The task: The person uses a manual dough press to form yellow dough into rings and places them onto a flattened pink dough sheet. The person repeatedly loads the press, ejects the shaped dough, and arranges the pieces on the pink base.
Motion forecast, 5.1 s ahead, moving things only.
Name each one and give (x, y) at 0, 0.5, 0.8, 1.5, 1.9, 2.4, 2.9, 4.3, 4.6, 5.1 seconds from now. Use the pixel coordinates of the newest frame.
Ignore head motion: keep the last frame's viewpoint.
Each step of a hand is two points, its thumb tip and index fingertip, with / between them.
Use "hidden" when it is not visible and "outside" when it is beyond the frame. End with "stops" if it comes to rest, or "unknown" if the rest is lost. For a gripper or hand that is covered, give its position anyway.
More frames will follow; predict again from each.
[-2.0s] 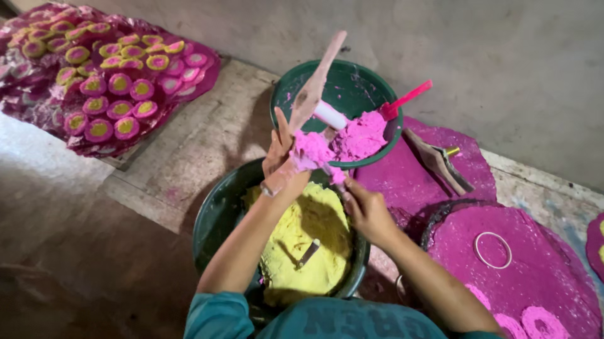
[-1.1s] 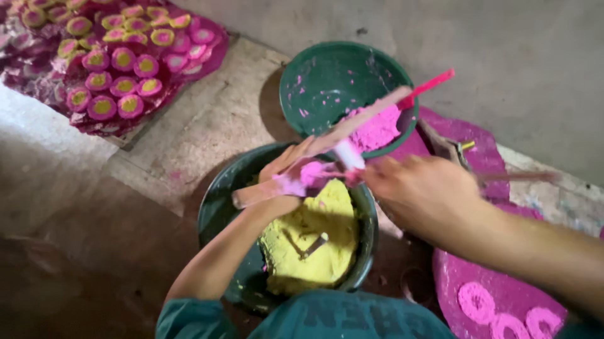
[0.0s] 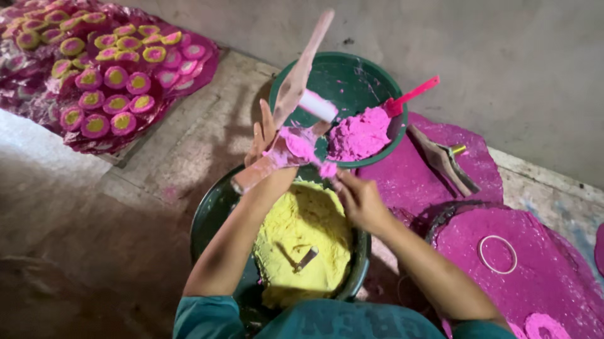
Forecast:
wooden dough press with pink dough: (291, 130) (312, 137) (385, 197) (512, 185) (416, 176) (388, 171) stops
wooden dough press with yellow dough: (444, 158) (444, 158) (444, 158) (444, 158) (444, 158) (471, 138) (284, 299) (195, 222) stops
small wooden stick with pink dough: (323, 167) (370, 102) (360, 122) stops
small wooden stick with yellow dough: (307, 259) (307, 259) (307, 259) (307, 259) (307, 259) (307, 259) (307, 259) hidden (297, 214) (295, 215)
left hand: (287, 132)/(280, 108) (309, 173)/(312, 164) (348, 224)/(345, 198) (340, 209)/(338, 163) (255, 196)/(243, 171) (231, 237)/(227, 220) (322, 282)/(339, 246) (224, 233)/(218, 225) (228, 233)/(205, 221) (228, 233)/(202, 219)
right hand: (338, 183)/(331, 170) (369, 117)/(381, 70) (454, 165)/(468, 106) (489, 173)/(514, 137) (422, 159)/(451, 154) (470, 163)/(490, 158) (349, 315)/(332, 260) (312, 239)/(313, 232) (333, 207)/(330, 203) (291, 196)/(285, 182)

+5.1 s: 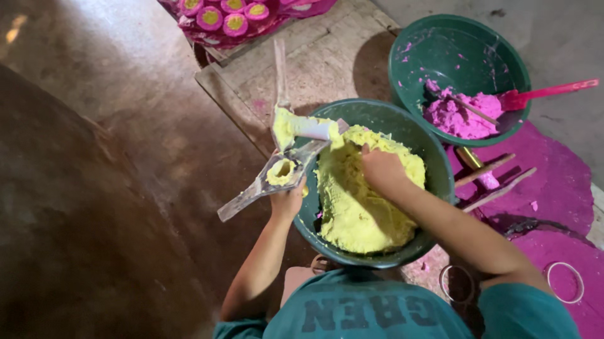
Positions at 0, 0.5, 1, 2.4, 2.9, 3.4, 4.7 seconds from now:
wooden dough press with yellow dough: (285, 155) (286, 152) (366, 187) (406, 215) (390, 196) (396, 194) (350, 135)
small wooden stick with yellow dough: (401, 186) (406, 185) (411, 184) hidden (388, 194) (382, 198) (352, 184)
left hand: (304, 174)/(285, 151) (301, 170)/(289, 153) (351, 180)/(343, 145) (365, 212)/(381, 176) (362, 196)/(366, 157) (364, 190)/(364, 149) (348, 146)/(316, 103)
right hand: (372, 164)/(370, 147) (343, 184)/(342, 178) (449, 208)/(431, 193) (408, 233)/(400, 212) (444, 225)/(417, 198) (451, 236)/(432, 212) (389, 227)/(384, 206)

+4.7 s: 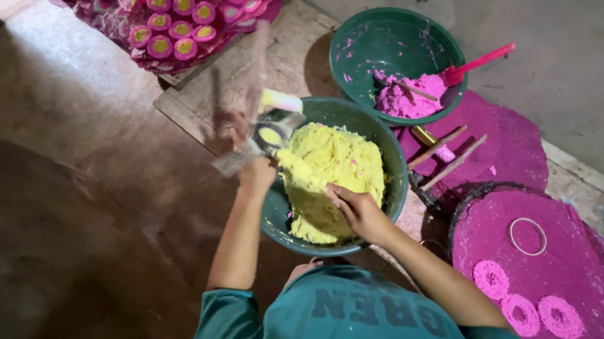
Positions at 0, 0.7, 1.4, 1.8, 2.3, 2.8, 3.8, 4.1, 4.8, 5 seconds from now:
wooden dough press with yellow dough: (266, 122) (482, 258) (554, 292) (532, 281) (518, 269) (553, 306) (599, 317) (593, 318) outside outside
small wooden stick with yellow dough: (307, 177) (295, 193) stops
round tray covered with a pink sheet: (528, 264) (528, 264) (528, 264) (528, 264) (528, 264) (528, 264) (528, 264) (528, 264) (505, 262) (521, 263)
left hand: (285, 139)/(245, 106) (435, 269)/(444, 246) (570, 299)/(574, 269) (486, 194)/(507, 201) (469, 186)/(479, 193) (506, 216)/(521, 223) (554, 217)/(567, 230) (545, 219)/(556, 233) (438, 226)/(436, 199) (445, 243)/(458, 221)
right hand: (338, 205)/(331, 188) (590, 266)/(560, 205) outside/(552, 332) (578, 318)/(540, 333) (537, 299)/(532, 330) outside outside outside outside outside

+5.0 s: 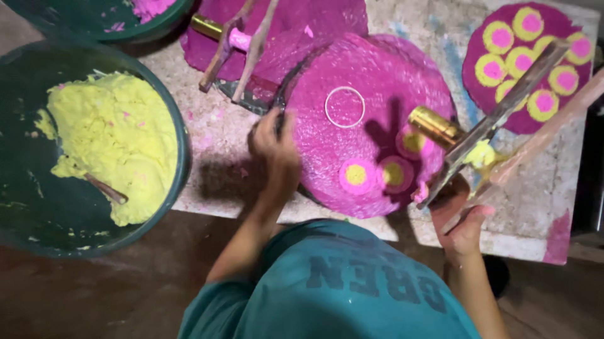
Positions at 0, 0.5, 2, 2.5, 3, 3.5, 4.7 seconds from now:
wooden dough press with yellow dough: (481, 154) (495, 173) (474, 163) (374, 157) (356, 149) (341, 142) (445, 176)
thin white ring: (344, 106) (344, 106) (338, 153) (332, 159) (332, 159) (332, 159) (315, 119)
left hand: (293, 145)/(290, 118) (312, 158)/(298, 127) (328, 177)/(331, 171) (289, 81)/(317, 98) (273, 89)/(295, 105) (255, 75)/(278, 95) (355, 194)/(374, 117)
right hand: (492, 210)/(447, 165) (499, 228)/(464, 183) (481, 217)/(447, 178) (417, 161)/(401, 182) (386, 155)/(389, 179) (366, 150)/(370, 159) (468, 217)/(437, 214)

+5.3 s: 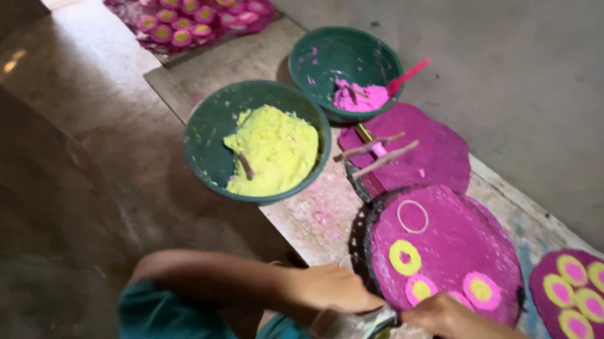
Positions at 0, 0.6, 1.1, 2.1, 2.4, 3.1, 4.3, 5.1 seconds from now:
wooden dough press with yellow dough: (368, 325) (216, 136) (157, 90) (159, 86) (160, 85) (212, 124) (193, 114) (195, 105)
small wooden stick with yellow dough: (245, 166) hidden hidden hidden hidden (225, 132) (218, 122) (227, 109)
left hand: (358, 336)/(376, 326) (190, 157)/(218, 159) (172, 96)/(161, 84) (173, 97)/(163, 85) (173, 95)/(162, 82) (207, 138)/(212, 119) (189, 126)/(188, 97) (201, 126)/(192, 95)
right hand: outside/(409, 318) (266, 95)/(248, 83) (219, 140)/(222, 141) (231, 143)/(234, 144) (264, 158)/(241, 151) (232, 129)/(225, 120) (238, 116)/(232, 108) (210, 118)/(210, 113)

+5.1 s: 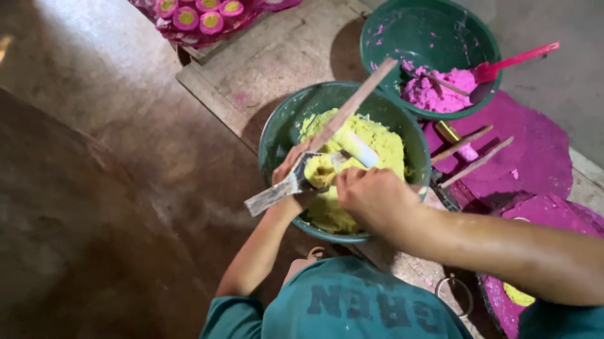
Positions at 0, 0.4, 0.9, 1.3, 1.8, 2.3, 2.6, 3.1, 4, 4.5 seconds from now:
wooden dough press with yellow dough: (318, 158) (299, 134) (303, 117) (290, 105) (415, 194) outside outside (597, 329) (543, 303) (575, 291)
small wooden stick with yellow dough: (349, 156) (349, 145) (339, 152) (331, 145) (316, 178) stops
round tray covered with a pink sheet: (543, 268) (543, 268) (543, 268) (543, 268) (543, 268) (543, 268) (543, 268) (538, 276) (593, 264) (593, 264)
left hand: (325, 182)/(316, 148) (307, 148)/(290, 124) (319, 140)/(294, 104) (301, 128)/(289, 106) (388, 239)/(405, 231) outside/(490, 320) outside (471, 211)/(461, 194) (539, 221)/(547, 222) (556, 210)/(578, 203)
right hand: (358, 190)/(355, 180) (374, 162)/(369, 151) (356, 169)/(353, 155) (355, 175)/(352, 178) (440, 196)/(426, 166) outside outside outside outside/(531, 329) outside

